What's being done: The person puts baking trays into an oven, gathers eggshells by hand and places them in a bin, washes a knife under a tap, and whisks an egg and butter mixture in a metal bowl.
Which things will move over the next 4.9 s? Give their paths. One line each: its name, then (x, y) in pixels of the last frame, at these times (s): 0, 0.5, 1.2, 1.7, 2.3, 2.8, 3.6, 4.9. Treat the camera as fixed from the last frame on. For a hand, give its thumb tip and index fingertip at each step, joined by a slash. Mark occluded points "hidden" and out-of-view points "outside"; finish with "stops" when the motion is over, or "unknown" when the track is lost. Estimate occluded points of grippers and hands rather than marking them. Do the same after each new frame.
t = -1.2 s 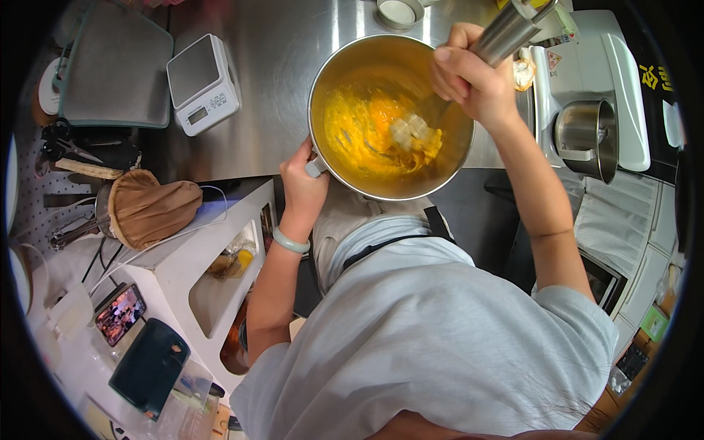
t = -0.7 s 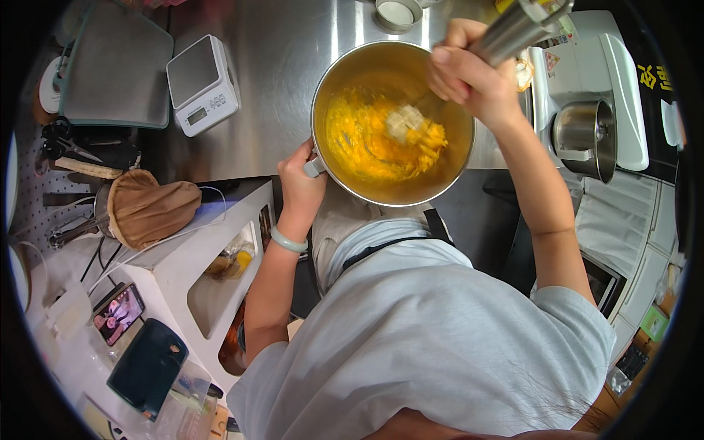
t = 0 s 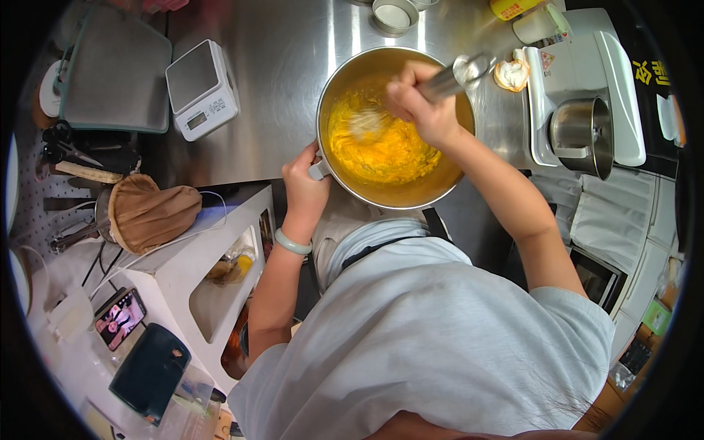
large steel mixing bowl with handle: (396, 128) (401, 131) (404, 130) (369, 116) (350, 86) (356, 91) (372, 109) (396, 105)
steel balloon whisk: (416, 97) (432, 104) (430, 72) (443, 96) (450, 110) (441, 116) (468, 108) (418, 57)
left hand: (327, 162)/(322, 139) (328, 165)/(327, 137) (334, 166)/(331, 140) (318, 128)/(314, 114) (295, 117)/(285, 89) (306, 128)/(303, 123) (326, 146)/(321, 140) (355, 166)/(347, 162)
right hand: (394, 79)/(417, 93) (409, 94)/(429, 99) (402, 66)/(434, 75) (424, 83)/(428, 88) (442, 72)/(447, 97) (424, 91)/(433, 102) (453, 75)/(459, 84) (395, 47)/(418, 61)

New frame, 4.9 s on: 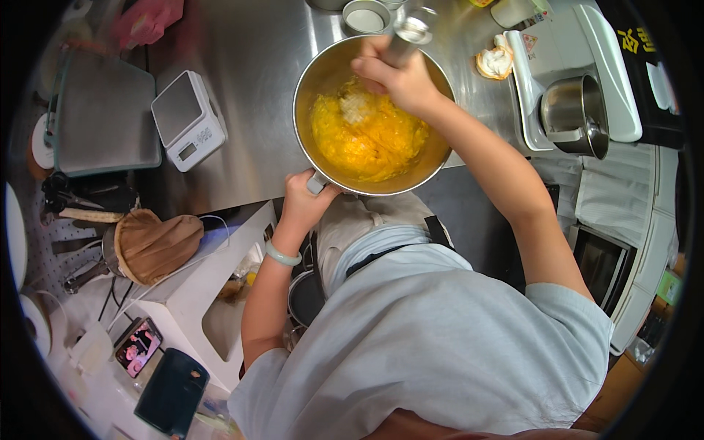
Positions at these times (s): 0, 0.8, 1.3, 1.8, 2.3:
steel balloon whisk: (383, 68) (421, 84) (424, 91) (440, 101) (455, 102)
left hand: (340, 182)/(333, 178) (342, 180)/(335, 175) (346, 182)/(337, 177) (346, 182)/(338, 178) (356, 185)/(342, 180)
right hand: (358, 63)/(383, 73) (395, 51)/(419, 65) (404, 52)/(435, 68) (430, 65)/(452, 81) (447, 63)/(468, 82)

